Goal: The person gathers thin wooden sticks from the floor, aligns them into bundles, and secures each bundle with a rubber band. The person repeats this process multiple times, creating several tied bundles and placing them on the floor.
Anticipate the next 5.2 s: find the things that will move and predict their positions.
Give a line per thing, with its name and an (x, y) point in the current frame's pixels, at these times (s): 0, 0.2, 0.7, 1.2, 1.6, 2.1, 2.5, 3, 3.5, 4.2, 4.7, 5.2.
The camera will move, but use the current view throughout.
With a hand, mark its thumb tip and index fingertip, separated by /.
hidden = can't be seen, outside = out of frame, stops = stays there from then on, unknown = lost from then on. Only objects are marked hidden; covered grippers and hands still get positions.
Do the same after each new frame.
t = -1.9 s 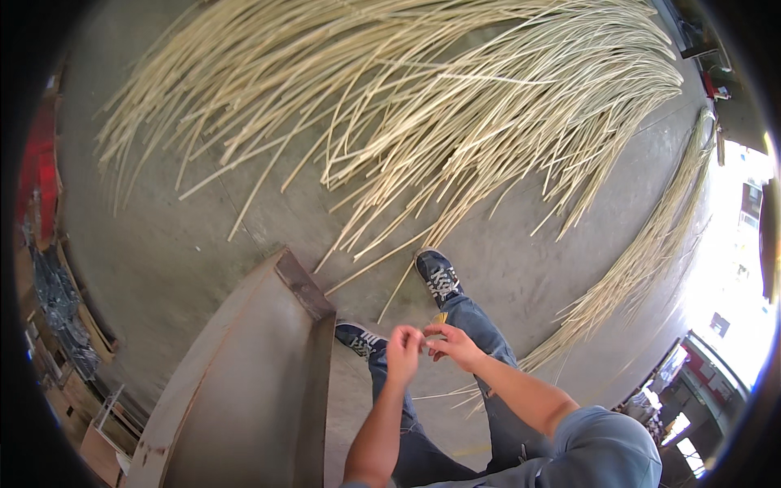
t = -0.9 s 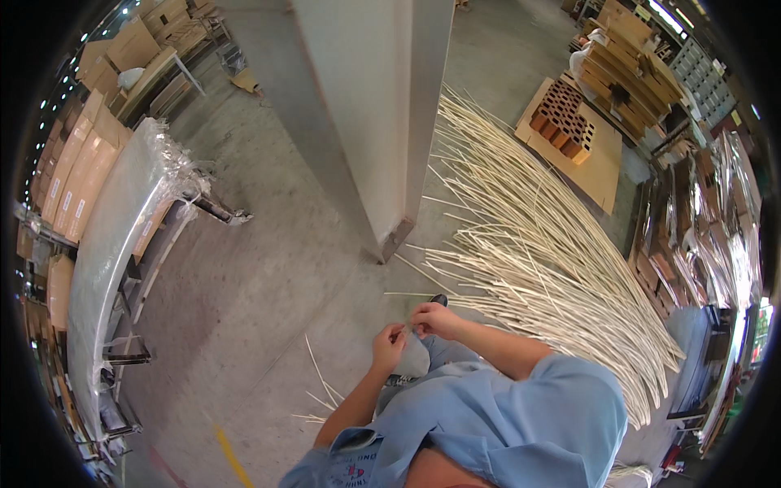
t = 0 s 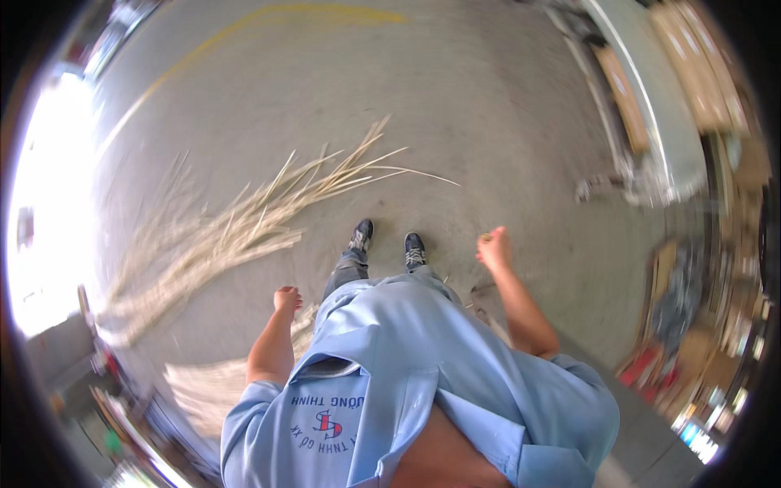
bunch of yellow rubber bands: (486, 238) (432, 234) (281, 225) (165, 314) (128, 349) hidden hidden hidden hidden hidden hidden hidden
left hand: (298, 280)/(298, 281) (328, 329)/(329, 328) (312, 372)/(315, 370) (249, 384)/(253, 382) (215, 375)/(217, 374) (157, 387)/(158, 385) (149, 384)/(151, 383) (132, 386)/(132, 386) (116, 383)/(117, 383) (98, 370)/(98, 370) (90, 356)/(91, 356) (78, 339)/(79, 339)
right hand: (478, 238)/(488, 232) (486, 197)/(495, 188) (285, 203)/(282, 190) (156, 254)/(155, 242) (131, 343)/(131, 340) (154, 281)/(149, 281) (115, 343)/(116, 342) (117, 330)/(117, 330) (101, 342)/(102, 342) (96, 334)/(96, 334) (71, 323)/(70, 322) (74, 307)/(75, 306)

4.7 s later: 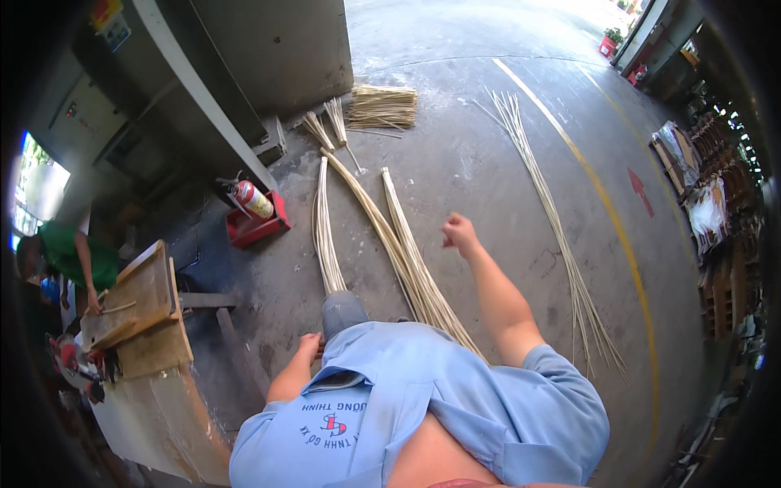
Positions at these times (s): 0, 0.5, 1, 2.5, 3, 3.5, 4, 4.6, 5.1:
bundle of short wooden sticks: (378, 122) (378, 122) (378, 122) (378, 122) (378, 122) (378, 122) (386, 127) (383, 130) (383, 137)
left hand: (325, 325)/(327, 331) (341, 176)/(341, 181) (349, 120)/(350, 123) (398, 175)/(391, 179) (391, 177)/(383, 182) (382, 169)/(377, 174) (382, 132)/(380, 137) stops
right hand: (441, 229)/(444, 230) (471, 230)/(473, 234) (461, 77)/(463, 77) (377, 146)/(376, 147) (395, 123)/(395, 117) (389, 125)/(388, 108) (388, 126)/(389, 116) (386, 129)/(385, 113) (386, 130)/(392, 130)

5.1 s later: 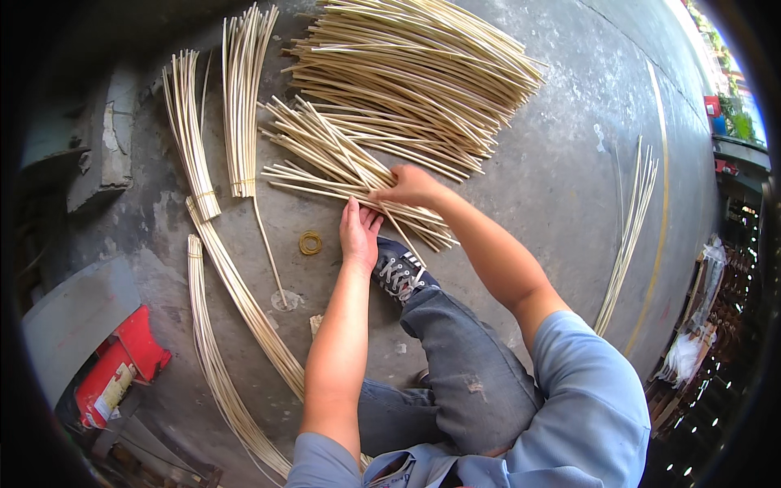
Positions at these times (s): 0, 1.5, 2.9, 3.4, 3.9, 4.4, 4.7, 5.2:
bundle of short wooden sticks: (360, 183) (362, 227) (292, 250) (302, 232) (386, 257) (394, 252) (372, 257) (355, 254)
left hand: (347, 196)/(362, 191) (346, 196)/(343, 184) (367, 242)/(312, 187) (362, 233)/(336, 188) (377, 235)/(377, 230) (390, 230)/(379, 211) (340, 227)/(344, 223) (304, 229)/(313, 225)
right hand: (369, 200)/(392, 179) (359, 184)/(349, 178) (322, 242)/(307, 202) (358, 252)/(351, 228) (400, 242)/(404, 219) (366, 229)/(362, 213) (421, 206)/(419, 199) (499, 206)/(459, 213)

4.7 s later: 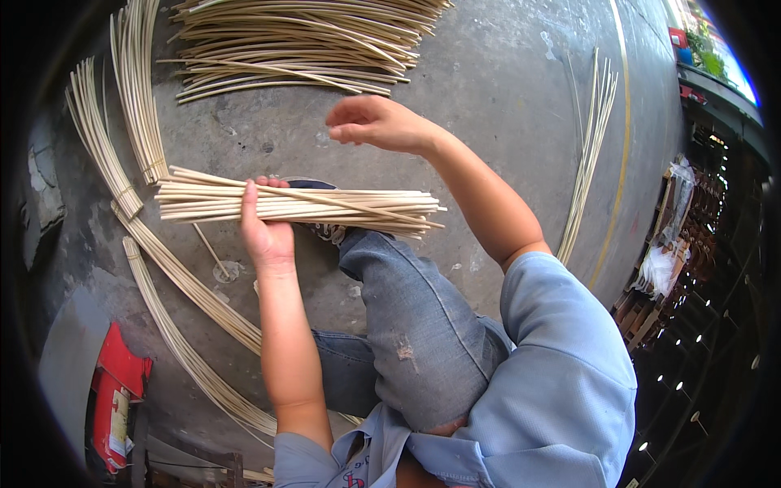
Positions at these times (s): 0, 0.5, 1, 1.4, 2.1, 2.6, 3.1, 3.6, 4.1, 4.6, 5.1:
bundle of short wooden sticks: (297, 205) (275, 207) (306, 201) (241, 252) (248, 408) (255, 399) (262, 406) (260, 400) hidden hidden hidden
left hand: (248, 184)/(255, 179) (215, 198)/(222, 190) (256, 183)/(265, 178) (170, 278)/(179, 264) (225, 446)/(222, 437) (228, 427)/(227, 419) (239, 437)/(237, 427) (236, 432)/(233, 421) (226, 441)/(221, 430) (197, 443)/(183, 430) (206, 255)/(207, 239)
right hand: (329, 139)/(330, 132) (429, 123)/(383, 137) (352, 151)/(354, 145) (389, 200)/(395, 189) (436, 342)/(436, 321) (431, 305)/(439, 294) (394, 277)/(389, 268) (352, 287)/(347, 278) (352, 278)/(346, 269) outside (217, 257)/(218, 240)

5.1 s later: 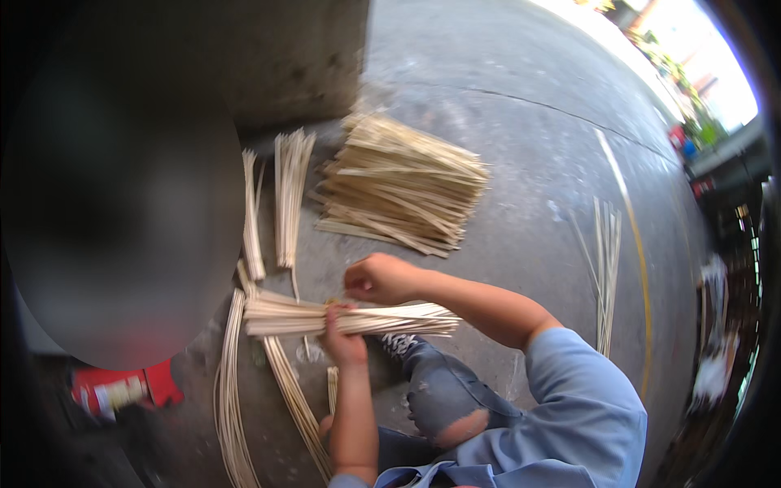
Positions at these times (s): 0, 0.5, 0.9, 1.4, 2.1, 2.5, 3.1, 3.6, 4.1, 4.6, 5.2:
bundle of short wooden sticks: hidden (390, 312) (383, 313) (381, 315) (381, 330) (380, 328) (379, 326) (378, 321) stops
small bunch of short wooden sticks: hidden hidden (399, 296) (403, 295) (418, 289) (405, 302) (391, 291) (387, 294) (382, 303) (384, 295) (388, 299)
left hand: (330, 311)/(331, 307) (393, 302)/(393, 297) (391, 304)/(388, 300) (382, 303)/(382, 299) (367, 315)/(369, 318) (369, 315)/(369, 315) (376, 312)/(376, 310) (380, 308)/(379, 304) stops
right hand: (354, 296)/(355, 291) (375, 300)/(380, 299) (378, 282)/(379, 290) (376, 277)/(380, 291) (381, 283)/(385, 280) (372, 304)/(374, 299) (372, 286)/(376, 291) (363, 287)/(362, 297) (361, 290)/(354, 292) (361, 290)/(368, 293) (368, 306)/(370, 303)

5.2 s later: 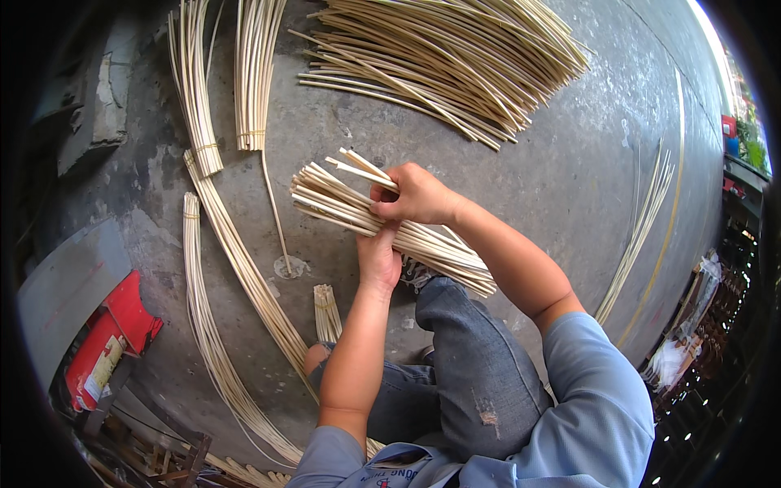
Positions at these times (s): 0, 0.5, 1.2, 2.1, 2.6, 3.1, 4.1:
small bunch of short wooden sticks: (409, 201) (414, 187) (421, 187) (404, 197) (406, 192) (420, 186) (410, 199)
right hand: (376, 210)/(380, 202) (381, 191)/(379, 179) (377, 201)/(384, 190) (366, 216)/(377, 201) (376, 207)/(381, 198) (385, 181)/(393, 184) (375, 212)/(379, 201)

